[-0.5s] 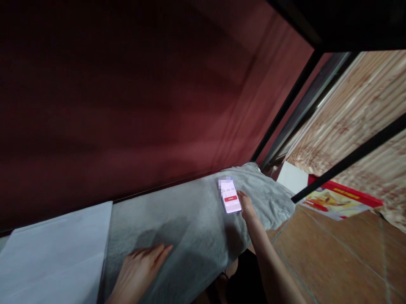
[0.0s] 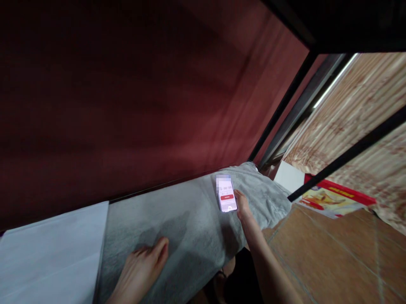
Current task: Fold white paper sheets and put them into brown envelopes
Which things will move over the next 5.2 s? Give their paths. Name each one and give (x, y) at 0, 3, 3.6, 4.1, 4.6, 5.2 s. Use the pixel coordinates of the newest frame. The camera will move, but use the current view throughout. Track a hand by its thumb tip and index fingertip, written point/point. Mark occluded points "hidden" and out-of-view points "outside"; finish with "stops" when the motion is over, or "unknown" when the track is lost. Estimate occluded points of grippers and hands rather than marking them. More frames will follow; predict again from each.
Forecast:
smartphone in lavender case: (226, 193) (237, 197) (239, 200) stops
right hand: (232, 192)/(231, 195) (240, 190)/(237, 188) unknown

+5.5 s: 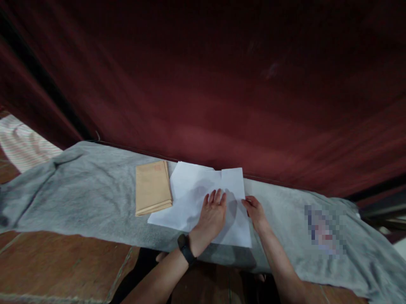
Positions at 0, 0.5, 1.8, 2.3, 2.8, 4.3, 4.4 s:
white paper sheet: (225, 205) (239, 213) (244, 211) stops
left hand: (223, 207)/(225, 195) (252, 237)/(250, 218) (243, 230)/(238, 211) (243, 231)/(238, 211) (244, 229)/(243, 215) (236, 204)/(235, 192) (238, 218)/(240, 204)
right hand: (241, 199)/(242, 202) (260, 212)/(260, 213) (250, 218)/(253, 205) (259, 218)/(261, 206) (246, 221)/(246, 207) (252, 206)/(252, 195) (243, 220)/(243, 205)

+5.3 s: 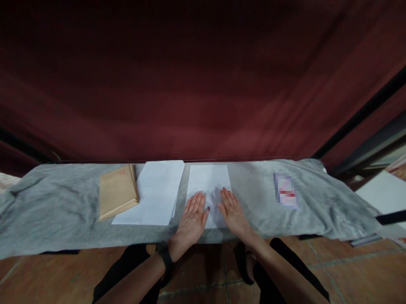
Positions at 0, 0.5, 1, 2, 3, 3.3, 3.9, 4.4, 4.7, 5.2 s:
left hand: (206, 212)/(204, 197) (189, 187)/(186, 178) (209, 189)/(210, 179) (211, 173)/(212, 166) (213, 207)/(215, 194) (201, 208)/(197, 193) (216, 191)/(217, 181) (226, 176)/(229, 170) (226, 178)/(230, 172) (211, 193)/(211, 182)
right hand: (220, 206)/(221, 193) (216, 210)/(216, 196) (213, 199)/(213, 189) (203, 205)/(206, 191) (217, 208)/(216, 195) (224, 205)/(227, 192) (215, 204)/(215, 193) stops

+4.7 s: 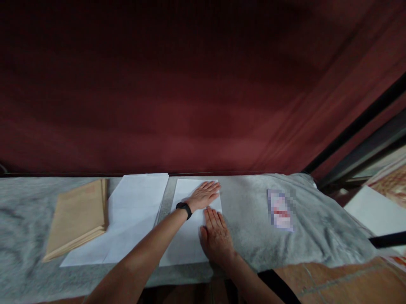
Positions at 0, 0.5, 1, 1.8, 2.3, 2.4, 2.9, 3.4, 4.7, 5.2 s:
white paper sheet: (195, 218) (195, 217) (197, 217) (196, 217) (198, 217) (198, 218) (198, 218) (199, 214) (201, 205) (199, 207)
left hand: (217, 195)/(221, 188) (199, 215)/(200, 200) (182, 235)/(178, 217) (187, 200)/(181, 190) (167, 278)/(182, 248) (165, 280)/(182, 251) (164, 272)/(183, 248) (169, 242)/(169, 245) (176, 210)/(173, 219) (174, 211)/(173, 217)
right hand: (203, 229)/(205, 212) (204, 228)/(206, 212) (217, 223)/(222, 209) (202, 239)/(203, 221) (231, 234)/(215, 221) (232, 239)/(215, 223) (227, 241)/(214, 229) (226, 234)/(223, 241) (223, 208)/(223, 212) (221, 206)/(222, 208)

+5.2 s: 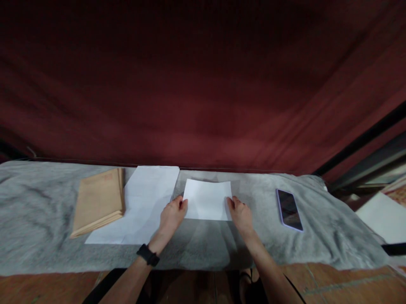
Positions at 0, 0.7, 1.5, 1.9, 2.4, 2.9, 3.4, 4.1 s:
left hand: (185, 202)/(184, 208) (186, 202)/(184, 206) (187, 202)/(185, 199) (208, 204)/(207, 193) (193, 204)/(189, 193) (185, 209)/(187, 195) (193, 209)/(196, 199) (197, 206)/(193, 194)
right hand: (230, 201)/(231, 203) (231, 206)/(232, 206) (211, 208)/(210, 196) (208, 210)/(206, 196) (224, 205)/(229, 194) (217, 207)/(219, 195) (207, 210)/(209, 197) (224, 204)/(226, 193)

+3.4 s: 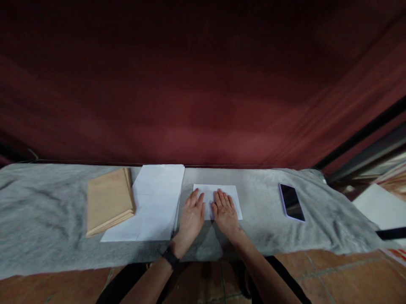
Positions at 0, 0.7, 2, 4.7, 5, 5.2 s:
left hand: (202, 205)/(204, 196) (205, 202)/(200, 191) (204, 199)/(199, 188) unknown
right hand: (215, 205)/(216, 193) (230, 199)/(232, 189) (231, 198)/(235, 187) (238, 203)/(237, 199) unknown

